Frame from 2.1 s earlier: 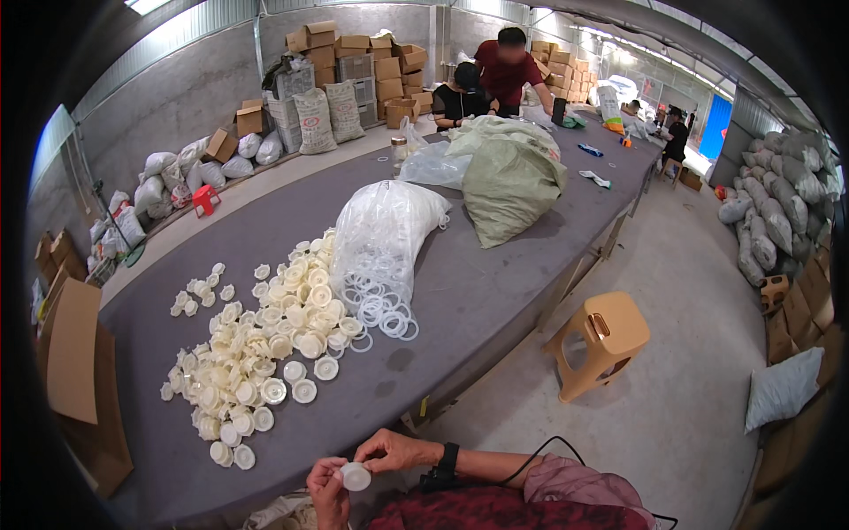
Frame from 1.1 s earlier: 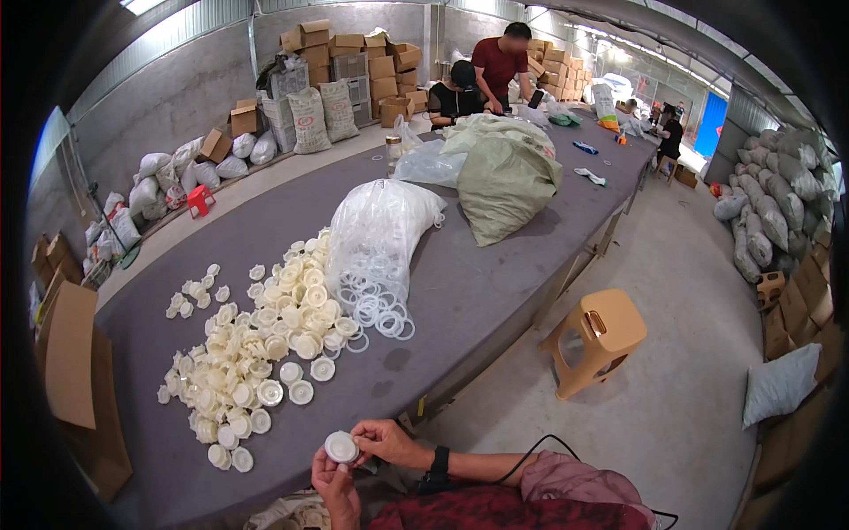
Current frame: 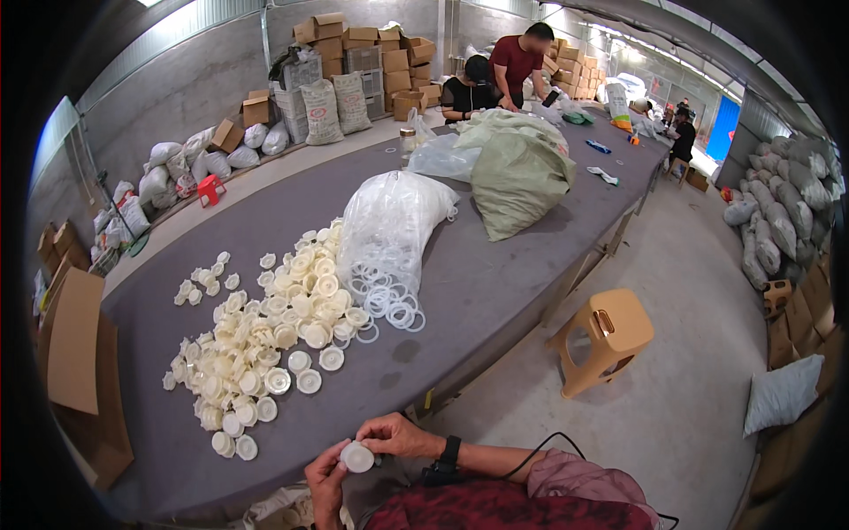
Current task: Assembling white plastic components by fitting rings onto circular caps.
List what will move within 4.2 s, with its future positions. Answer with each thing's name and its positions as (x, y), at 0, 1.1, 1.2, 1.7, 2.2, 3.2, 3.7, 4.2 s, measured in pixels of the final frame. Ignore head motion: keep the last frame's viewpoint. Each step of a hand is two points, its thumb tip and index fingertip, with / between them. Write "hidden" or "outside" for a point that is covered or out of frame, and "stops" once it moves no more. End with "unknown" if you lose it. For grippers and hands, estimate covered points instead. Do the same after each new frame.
white plastic cap with ring: (357, 457) (344, 443) (345, 445) (349, 453) (348, 449) (362, 481) (359, 492) (370, 469)
left hand: (347, 462)/(342, 440) (336, 450)/(330, 433) (336, 449)/(330, 432) (333, 450)/(332, 437) (337, 458)/(330, 441) (345, 487)/(349, 478) (336, 492)/(345, 482) (359, 480)/(352, 459)
right hand: (364, 445)/(356, 442) (359, 441)/(347, 429) (360, 439)/(350, 430) (356, 442)/(353, 441) (359, 440)/(353, 441) (371, 469)/(371, 474) (369, 482)/(361, 481) (379, 458)/(375, 459)

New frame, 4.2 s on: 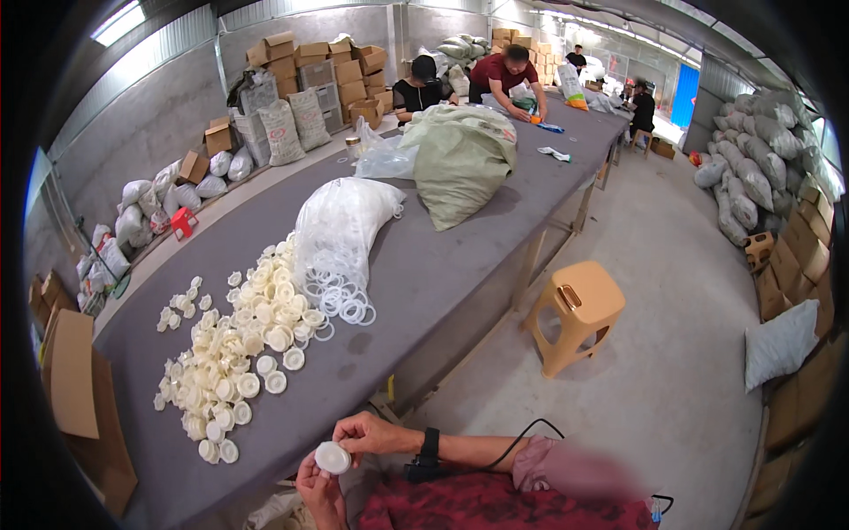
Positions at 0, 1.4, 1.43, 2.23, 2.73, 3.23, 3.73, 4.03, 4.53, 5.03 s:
white plastic cap with ring: (333, 458) (321, 441) (321, 441) (330, 432) (335, 449) (292, 520) hidden hidden hidden hidden
white plastic cap: (293, 359) (293, 359) (293, 359) (293, 359) (293, 359) (293, 359) (313, 413) (319, 429) (315, 422) (311, 420)
translucent plastic ring: (299, 341) (299, 341) (299, 341) (299, 341) (299, 341) (299, 341) (299, 341) (301, 340) (298, 379) (298, 418)
left hand: (324, 470)/(317, 451) (311, 449)/(306, 435) (310, 449)/(306, 435) (319, 443)/(315, 428) (325, 452)/(323, 440) (290, 512)/(287, 506) (308, 426)/(302, 414) (316, 437)/(316, 435) (307, 429)/(309, 427) (308, 429)/(310, 426)
right hand: (338, 446)/(337, 448) (328, 431)/(324, 431) (327, 430)/(324, 431) (334, 417)/(334, 424) (332, 433)/(330, 431) (308, 389)/(307, 383) (318, 410)/(313, 407) (312, 350)/(314, 349) (320, 385)/(312, 381) (326, 425)/(309, 422)

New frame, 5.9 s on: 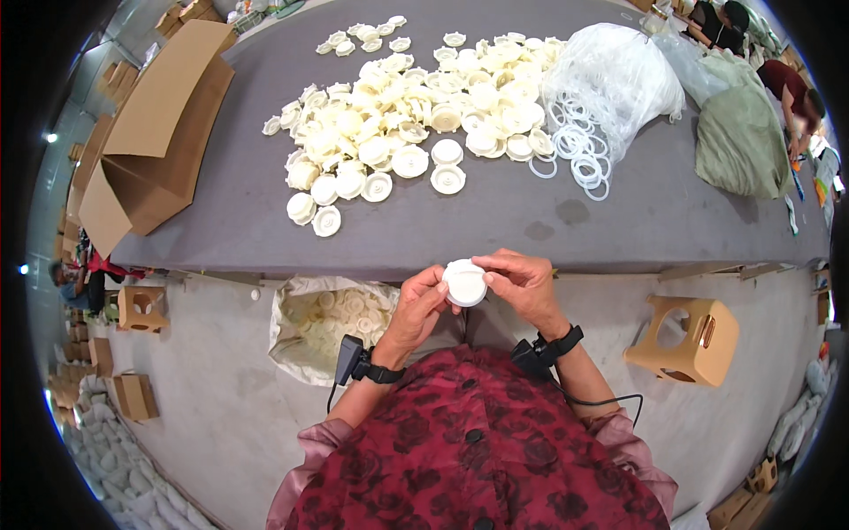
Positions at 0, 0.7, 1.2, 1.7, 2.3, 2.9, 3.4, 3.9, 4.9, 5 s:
white plastic cap: (464, 282) (459, 301) (457, 309) (459, 283) (455, 296) (448, 314) (450, 302) (450, 274) (454, 279) (451, 282)
translucent plastic ring: (464, 286) (459, 303) (456, 312) (458, 285) (454, 300) (451, 317) (454, 304) (452, 275) (455, 281) (452, 283)
left hand: (445, 280)/(453, 285) (447, 287)/(447, 301) (454, 291)/(454, 298) (440, 287)/(447, 260) (437, 293)/(447, 278) (451, 297)/(447, 303) (442, 329)/(451, 298) (451, 295)/(456, 272) (452, 311)/(451, 285) (448, 315)/(447, 289)
right hand: (488, 274)/(478, 258) (483, 291)/(476, 287) (476, 297)/(470, 293) (478, 281)/(472, 273) (472, 284)/(471, 288) (461, 305)/(465, 304) (469, 305)/(457, 294) (471, 285)/(463, 264) (471, 315)/(478, 282) (470, 318)/(475, 287)

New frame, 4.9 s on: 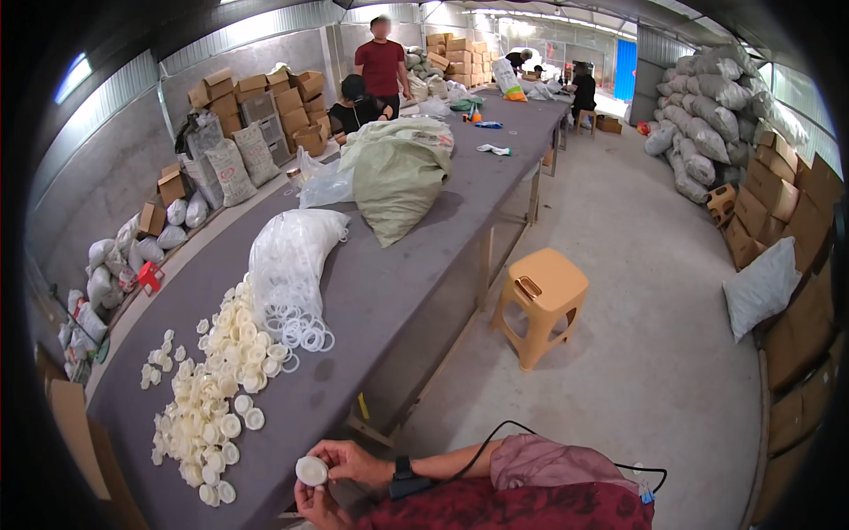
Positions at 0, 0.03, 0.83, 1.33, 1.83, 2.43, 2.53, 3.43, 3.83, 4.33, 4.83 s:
white plastic cap: (312, 470) (311, 473) outside hidden hidden hidden hidden hidden hidden hidden hidden
translucent plastic ring: (312, 470) (311, 473) outside hidden hidden hidden hidden hidden hidden hidden hidden
translucent plastic ring: (324, 341) (324, 341) (314, 346) (306, 373) (296, 325) (339, 356) (339, 361) (339, 360) (340, 359) (345, 357) (348, 350)
left hand: (320, 485)/(307, 474) (319, 489)/(305, 477) outside (297, 454)/(297, 448) (292, 456)/(292, 451) (296, 458)/(296, 453) (297, 457)/(296, 452) (298, 457)/(297, 452) (297, 456)/(296, 451) (210, 444)/(230, 455) (154, 427)/(178, 448)
right hand: (326, 477)/(307, 458) (327, 480)/(308, 462) (315, 356)/(312, 351) (311, 363)/(309, 365) (305, 312)/(290, 310) (341, 350)/(342, 355) (340, 356)/(342, 359) (341, 357)/(342, 359) (341, 356)/(342, 359) (348, 352)/(350, 357) (347, 349)/(347, 351)

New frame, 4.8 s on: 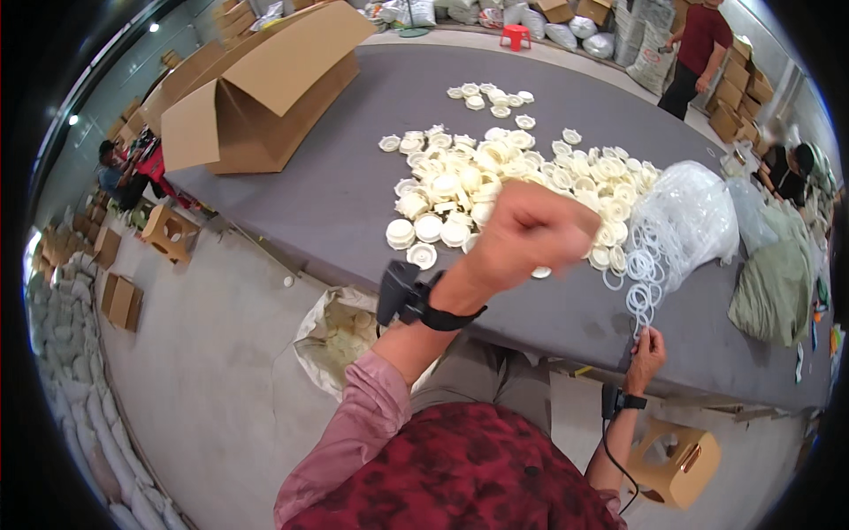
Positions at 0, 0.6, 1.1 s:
left hand: (573, 232)/(537, 265) (604, 276)/(579, 272) (524, 266)/(510, 266)

